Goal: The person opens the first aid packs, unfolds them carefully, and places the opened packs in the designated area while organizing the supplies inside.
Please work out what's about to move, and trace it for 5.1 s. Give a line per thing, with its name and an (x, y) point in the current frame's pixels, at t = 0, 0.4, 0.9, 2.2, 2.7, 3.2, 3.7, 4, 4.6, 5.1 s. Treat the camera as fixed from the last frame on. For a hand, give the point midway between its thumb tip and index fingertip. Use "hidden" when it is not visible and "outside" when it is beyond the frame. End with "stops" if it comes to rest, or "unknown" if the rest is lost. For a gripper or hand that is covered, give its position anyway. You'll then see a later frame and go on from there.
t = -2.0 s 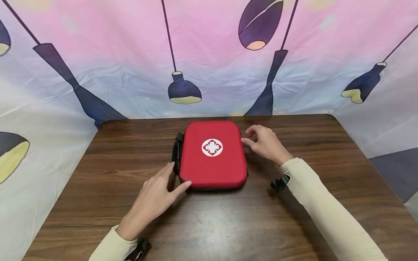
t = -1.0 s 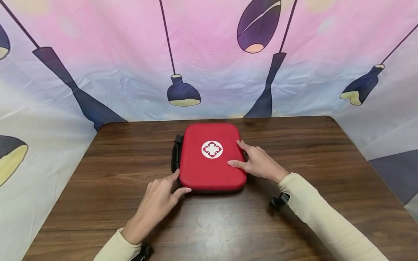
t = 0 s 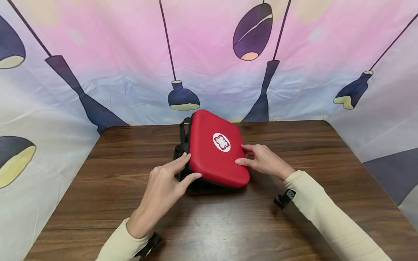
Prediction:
red first aid case: (214, 153) (217, 152) (221, 155) (236, 155) (229, 155) (231, 157) stops
left hand: (191, 165) (199, 158) (215, 153) (170, 168) (167, 170) (165, 170) stops
right hand: (234, 153) (229, 147) (214, 138) (262, 133) (275, 136) (289, 145) (289, 159) (286, 166) (285, 159) (245, 155)

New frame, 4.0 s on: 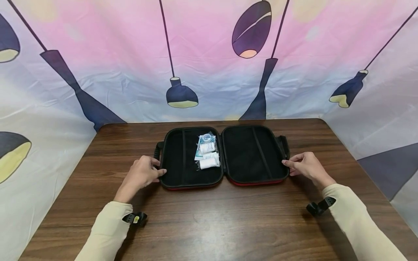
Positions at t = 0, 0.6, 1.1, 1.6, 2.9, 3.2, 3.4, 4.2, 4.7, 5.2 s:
wrapped white bandage roll: (208, 163) (208, 163) (208, 163) (208, 163) (221, 154) (233, 149) (246, 145) (267, 139) (266, 138) (261, 139)
right hand: (279, 164) (278, 157) (238, 152) (212, 159) (220, 155) (233, 150) (246, 146) (268, 139) (267, 138) (261, 139)

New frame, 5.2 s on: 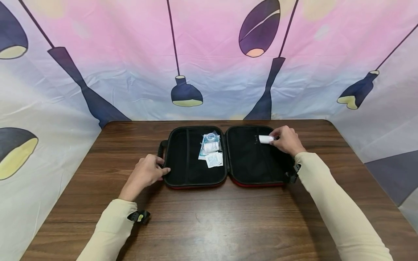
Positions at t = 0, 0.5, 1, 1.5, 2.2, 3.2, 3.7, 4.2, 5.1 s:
wrapped white bandage roll: (266, 139) (260, 140) (260, 140) (256, 141) stops
right hand: (266, 139) (260, 140) (265, 140) (260, 141) (261, 141) (226, 144) (212, 145) stops

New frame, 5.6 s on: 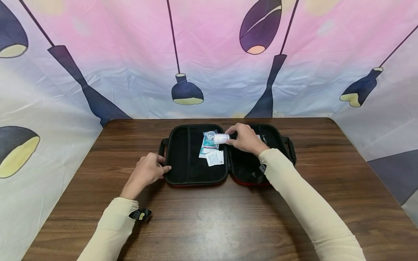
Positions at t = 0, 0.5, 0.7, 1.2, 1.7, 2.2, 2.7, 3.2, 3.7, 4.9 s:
wrapped bandage roll with printed label: (221, 138) (241, 136) (250, 137) (267, 140) (277, 143) (276, 144) (268, 146) (262, 147) (259, 148) (256, 147)
right hand: (220, 139) (242, 137) (251, 137) (268, 140) (278, 143) (277, 144) (268, 145) (265, 145) (264, 146) (261, 137)

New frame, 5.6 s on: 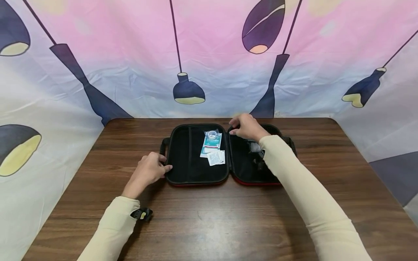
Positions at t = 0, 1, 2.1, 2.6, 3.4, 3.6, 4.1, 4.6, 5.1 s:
small wrapped tape roll: (212, 135) (211, 135) (208, 136) (211, 132) (247, 132) (258, 135) (274, 143) (279, 150) (276, 155)
right hand: (225, 128) (206, 135) (204, 137) (208, 133) (244, 135) (255, 138) (272, 146) (277, 152) (273, 156)

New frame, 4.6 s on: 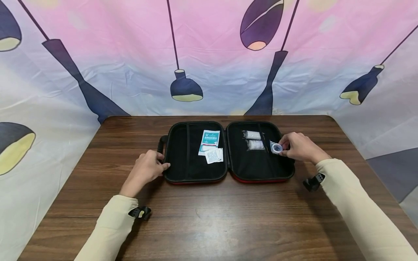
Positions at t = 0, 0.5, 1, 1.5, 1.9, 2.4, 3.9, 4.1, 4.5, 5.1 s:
small wrapped tape roll: (277, 148) (274, 153) (269, 153) (265, 153) stops
left hand: (160, 161) (160, 162) (160, 161) (160, 161) (160, 161) (160, 162) (196, 152) (198, 153) stops
right hand: (275, 150) (271, 154) (267, 155) (267, 154) (264, 154) (273, 150) (282, 154) stops

